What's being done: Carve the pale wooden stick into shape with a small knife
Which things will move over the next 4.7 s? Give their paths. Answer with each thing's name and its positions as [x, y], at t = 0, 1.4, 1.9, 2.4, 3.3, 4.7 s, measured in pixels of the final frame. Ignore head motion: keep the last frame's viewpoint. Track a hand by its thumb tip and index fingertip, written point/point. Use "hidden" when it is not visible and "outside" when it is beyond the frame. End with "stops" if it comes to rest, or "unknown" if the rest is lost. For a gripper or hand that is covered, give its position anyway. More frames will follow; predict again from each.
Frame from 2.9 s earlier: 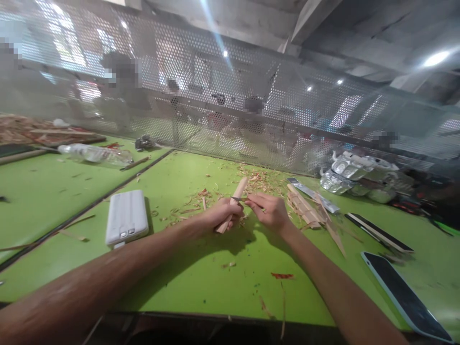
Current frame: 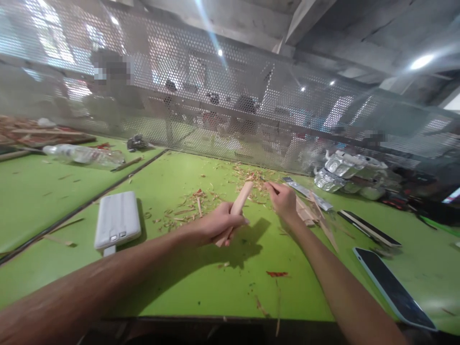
pale wooden stick: [236, 209] [232, 206] [230, 201] [232, 203] [230, 201] [234, 207]
small carving knife: [269, 185] [256, 189] [270, 188] [249, 197] [241, 200] hidden
left hand: [249, 220]/[240, 214] [247, 222]/[236, 218] [245, 207]/[233, 210] [246, 216]/[239, 217] [250, 215]/[233, 216] [248, 226]/[236, 222]
right hand: [265, 184]/[262, 186] [254, 190]/[251, 188] [266, 183]/[261, 185] [245, 198]/[240, 198] [241, 201]/[239, 203] unknown

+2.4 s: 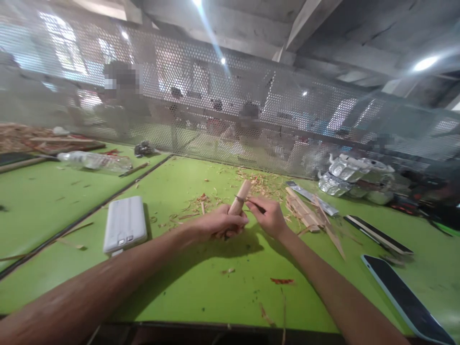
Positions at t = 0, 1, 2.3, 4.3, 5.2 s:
small carving knife: [252, 202] [244, 205] hidden [242, 203] [253, 199]
left hand: [249, 221]/[243, 222] [253, 220]/[236, 221] [252, 231]/[239, 227] [235, 218]/[232, 220] [247, 221]/[238, 220]

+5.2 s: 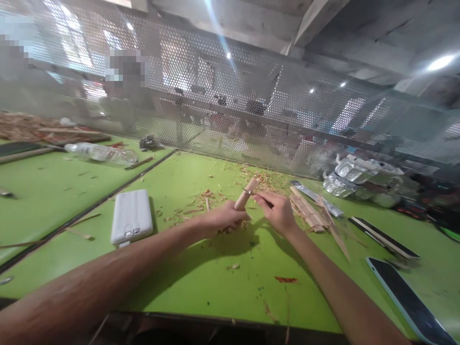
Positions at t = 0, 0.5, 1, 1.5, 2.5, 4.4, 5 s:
pale wooden stick: [239, 205] [246, 213] [240, 204] [241, 202] [239, 201] [239, 200] [242, 208]
small carving knife: [259, 196] [277, 190] [265, 194] [253, 203] [267, 192] [250, 203] [263, 188]
left hand: [252, 219]/[242, 217] [254, 228]/[247, 226] [256, 216]/[246, 217] [259, 214]/[244, 215] [256, 207]/[243, 213] [256, 224]/[241, 215] [256, 234]/[244, 224]
right hand: [256, 196]/[250, 196] [274, 187]/[272, 187] [261, 194]/[256, 194] [253, 203]/[249, 203] [262, 192]/[259, 195] [252, 202]/[247, 205] [268, 191]/[264, 193]

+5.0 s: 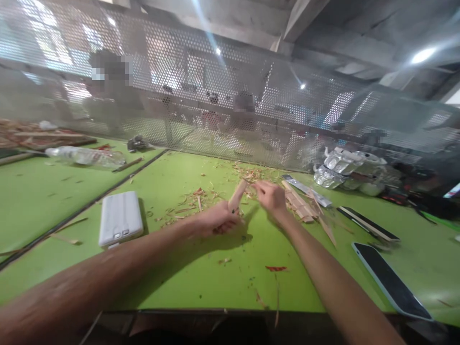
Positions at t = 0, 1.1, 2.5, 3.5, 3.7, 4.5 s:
pale wooden stick: [233, 204] [231, 197] [233, 202] [230, 195] [232, 195] [231, 200]
small carving knife: [254, 184] [239, 198] [251, 189] [265, 184] [249, 189] [248, 191]
left hand: [247, 228]/[236, 219] [246, 208]/[235, 209] [250, 216]/[237, 214] [246, 209]/[234, 207] [246, 208]/[236, 207] [248, 217]/[235, 210]
right hand: [259, 186]/[256, 189] [239, 198]/[237, 201] [250, 190]/[248, 190] [257, 184]/[254, 185] [249, 189]/[246, 190] [246, 191]/[244, 191]

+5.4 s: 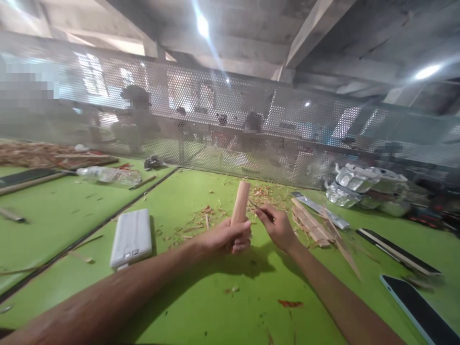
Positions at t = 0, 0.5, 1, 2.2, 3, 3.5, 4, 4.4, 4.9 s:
pale wooden stick: [239, 214] [235, 210] [243, 221] [239, 218] [246, 224] [238, 217] [239, 220] [240, 217] [252, 228]
small carving knife: [259, 210] [252, 215] [272, 201] [260, 206] [293, 202] [254, 209] [255, 209] [256, 209] [289, 203]
left hand: [253, 223]/[241, 233] [254, 223]/[241, 230] [264, 251]/[249, 245] [253, 227]/[245, 226] [257, 240]/[245, 238] [250, 228]/[239, 228] [252, 236]/[243, 230] [252, 229]/[244, 226] [258, 243]/[247, 241]
right hand: [256, 210]/[259, 218] [250, 217]/[244, 217] [270, 200]/[268, 200] [258, 208]/[255, 207] [285, 196]/[284, 207] [253, 211]/[248, 209] unknown

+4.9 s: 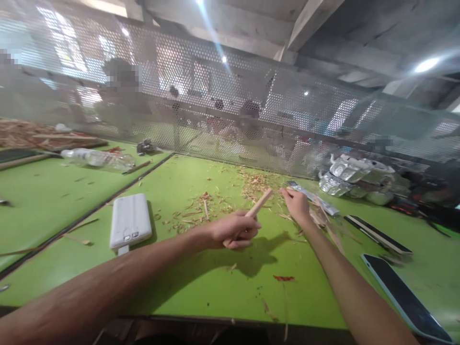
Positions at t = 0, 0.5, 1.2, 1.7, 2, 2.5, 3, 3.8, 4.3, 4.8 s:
pale wooden stick: [252, 213] [237, 202] [243, 209] [238, 203] [236, 201] [252, 220] [237, 203] [247, 216] [238, 202] [239, 202]
small carving knife: [286, 192] [249, 200] [282, 189] [249, 200] [247, 204] [285, 189] [249, 200] [288, 190] [269, 191] [253, 198]
left hand: [258, 227]/[247, 225] [250, 213]/[239, 212] [255, 222]/[243, 221] [250, 216]/[243, 211] [250, 214]/[242, 212] [260, 235]/[251, 230] [252, 213]/[243, 211] [257, 227]/[250, 225] [249, 212]/[238, 211] [251, 212]/[243, 209]
right hand: [279, 186]/[277, 191] [249, 203]/[243, 203] [278, 185]/[275, 187] [249, 203]/[243, 205] [248, 207]/[242, 208] [278, 184]/[275, 186] [248, 203]/[244, 204] [281, 186]/[279, 191] [265, 188]/[258, 187] [253, 201]/[247, 198]

